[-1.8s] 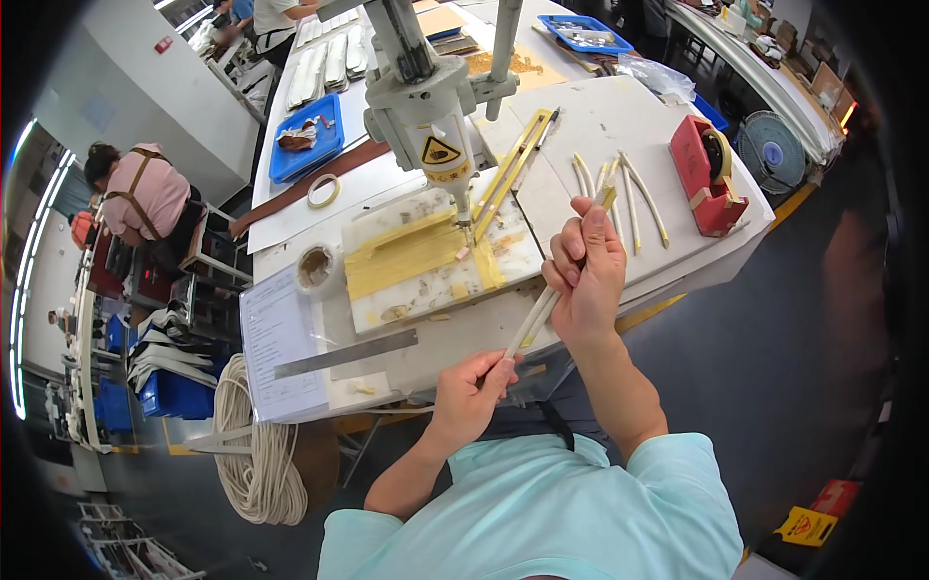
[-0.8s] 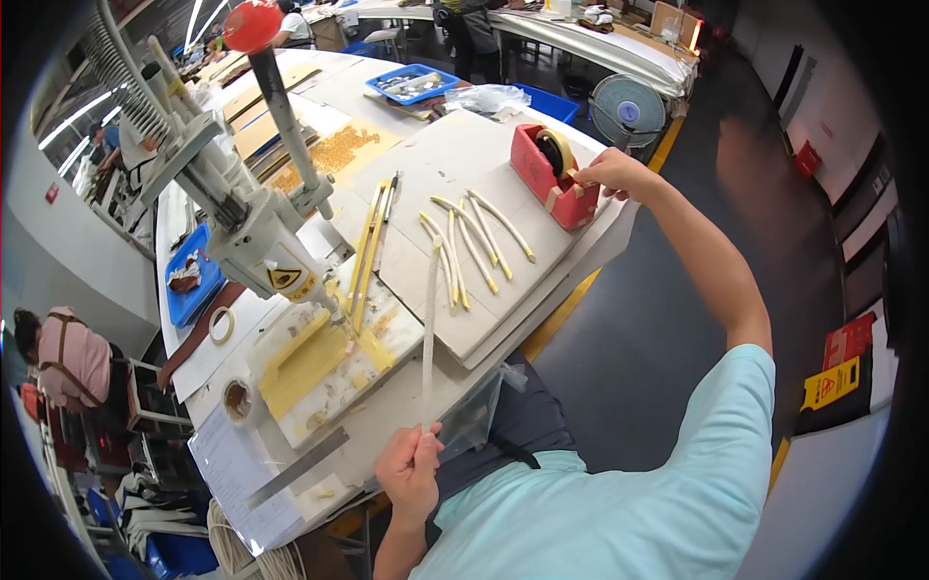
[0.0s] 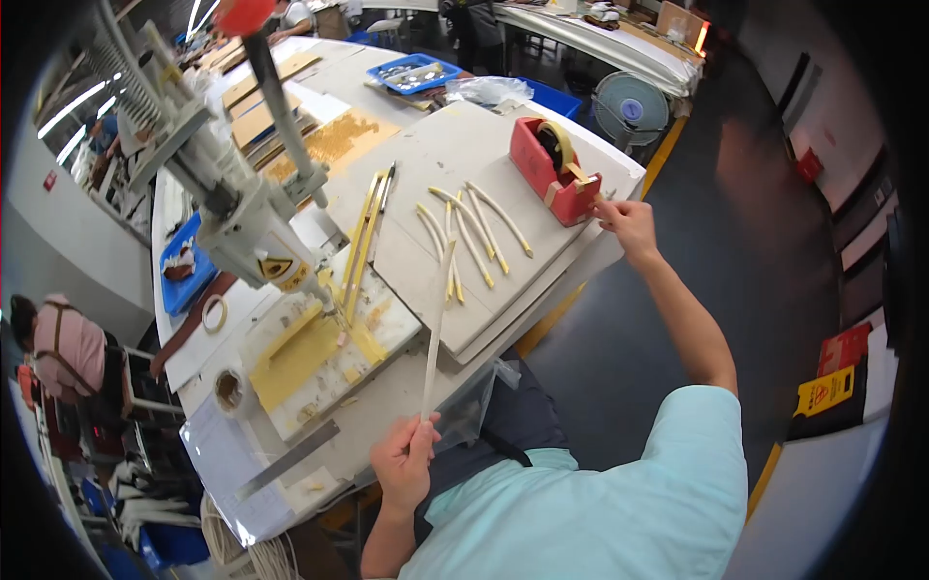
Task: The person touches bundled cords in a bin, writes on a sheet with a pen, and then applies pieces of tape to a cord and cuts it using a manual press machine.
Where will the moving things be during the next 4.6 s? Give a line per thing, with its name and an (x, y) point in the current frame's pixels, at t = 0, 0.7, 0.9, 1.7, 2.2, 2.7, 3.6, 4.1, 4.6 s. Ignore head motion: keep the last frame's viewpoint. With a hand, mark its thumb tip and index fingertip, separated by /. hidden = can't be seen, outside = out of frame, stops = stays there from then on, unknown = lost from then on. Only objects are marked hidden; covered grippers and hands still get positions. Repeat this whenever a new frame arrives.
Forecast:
long white cord: (433, 360) (442, 377) (442, 379) (441, 382) (441, 389) (462, 391) (420, 392) (362, 375) (332, 348)
small piece of yellow tape: (597, 204) (438, 413) (436, 413) (434, 418) (451, 430) (444, 412) (422, 409) (367, 356) (340, 320)
left hand: (423, 424)/(433, 416) (438, 422)/(435, 408) (437, 423)/(435, 408) (432, 427)/(426, 424) (440, 436)/(463, 451) (442, 428)/(432, 411) (414, 423)/(435, 436) (353, 419)/(361, 411) (321, 381)/(319, 372)
right hand: (604, 198)/(599, 211) (444, 411)/(462, 413) (442, 411)/(460, 411) (444, 411)/(432, 405) (447, 414)/(439, 418) (445, 409)/(421, 375) (422, 381)/(415, 384) (375, 271)/(370, 274) (355, 258)/(361, 258)

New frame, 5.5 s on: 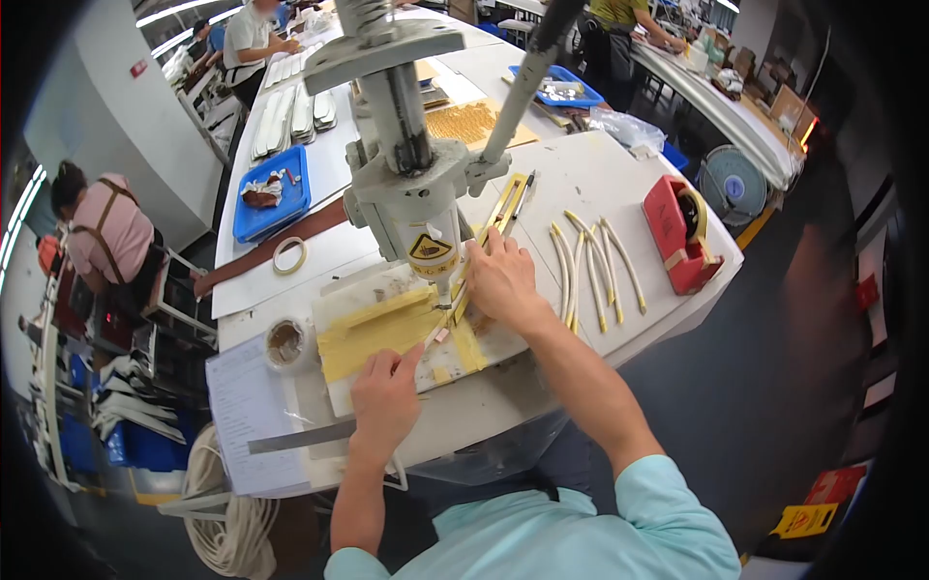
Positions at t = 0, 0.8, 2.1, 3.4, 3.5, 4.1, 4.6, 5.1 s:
long white cord: (440, 328) (440, 333) (433, 413) (420, 432) (433, 421) (454, 422) (459, 430) (508, 400)
short white cord piece with taped ends: hidden hidden (474, 271) (511, 371) (507, 446) (468, 442) (466, 438) (525, 374)
left hand: (407, 375)/(419, 350) (415, 375)/(429, 345) (429, 436)/(423, 416) (424, 455)/(415, 440) (430, 446)/(426, 428) (451, 441)/(462, 430) (457, 439)/(470, 434) (471, 445)/(476, 433)
right hand: (476, 270)/(475, 245) (491, 239)/(489, 217) (520, 220)/(507, 164) (497, 383)/(489, 372) (499, 436)/(489, 415) (470, 419)/(465, 412) (465, 416)/(445, 415) (570, 317)/(542, 306)

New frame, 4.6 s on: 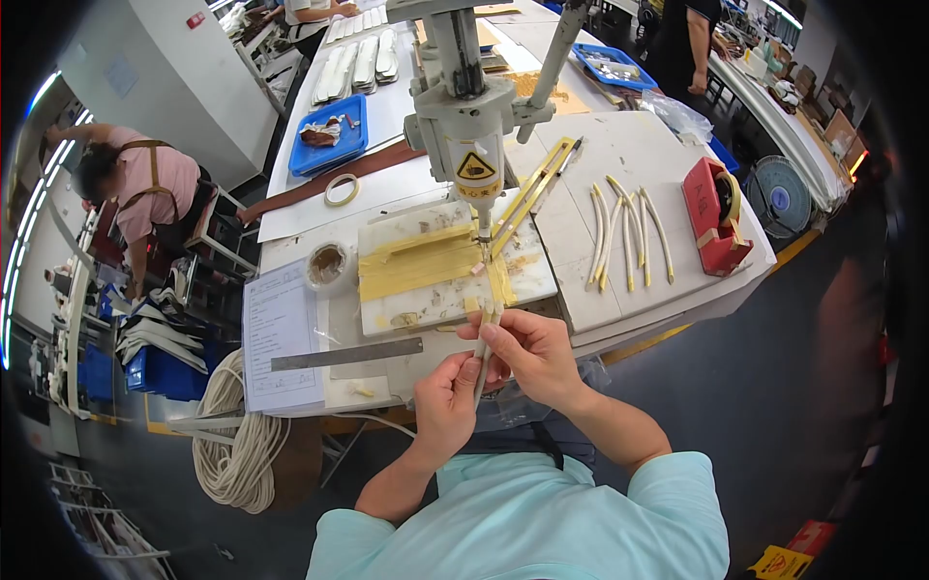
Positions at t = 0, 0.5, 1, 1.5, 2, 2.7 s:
long white cord: (479, 348) (530, 322) (542, 321) (551, 319) (514, 297) (549, 316)
short white cord piece with taped ends: (485, 360) (550, 305) (567, 302) (576, 298) (655, 215) (643, 232)
left hand: (475, 357)/(489, 359) (488, 367)/(495, 360) (500, 371)/(500, 361) (507, 368)/(507, 357) (483, 366)/(495, 361) (509, 378)/(520, 377)
right hand: (487, 330)/(469, 329) (595, 242)/(571, 234) (619, 241)/(597, 229) (628, 241)/(604, 229) (654, 173)/(648, 184) (739, 229)/(741, 248)

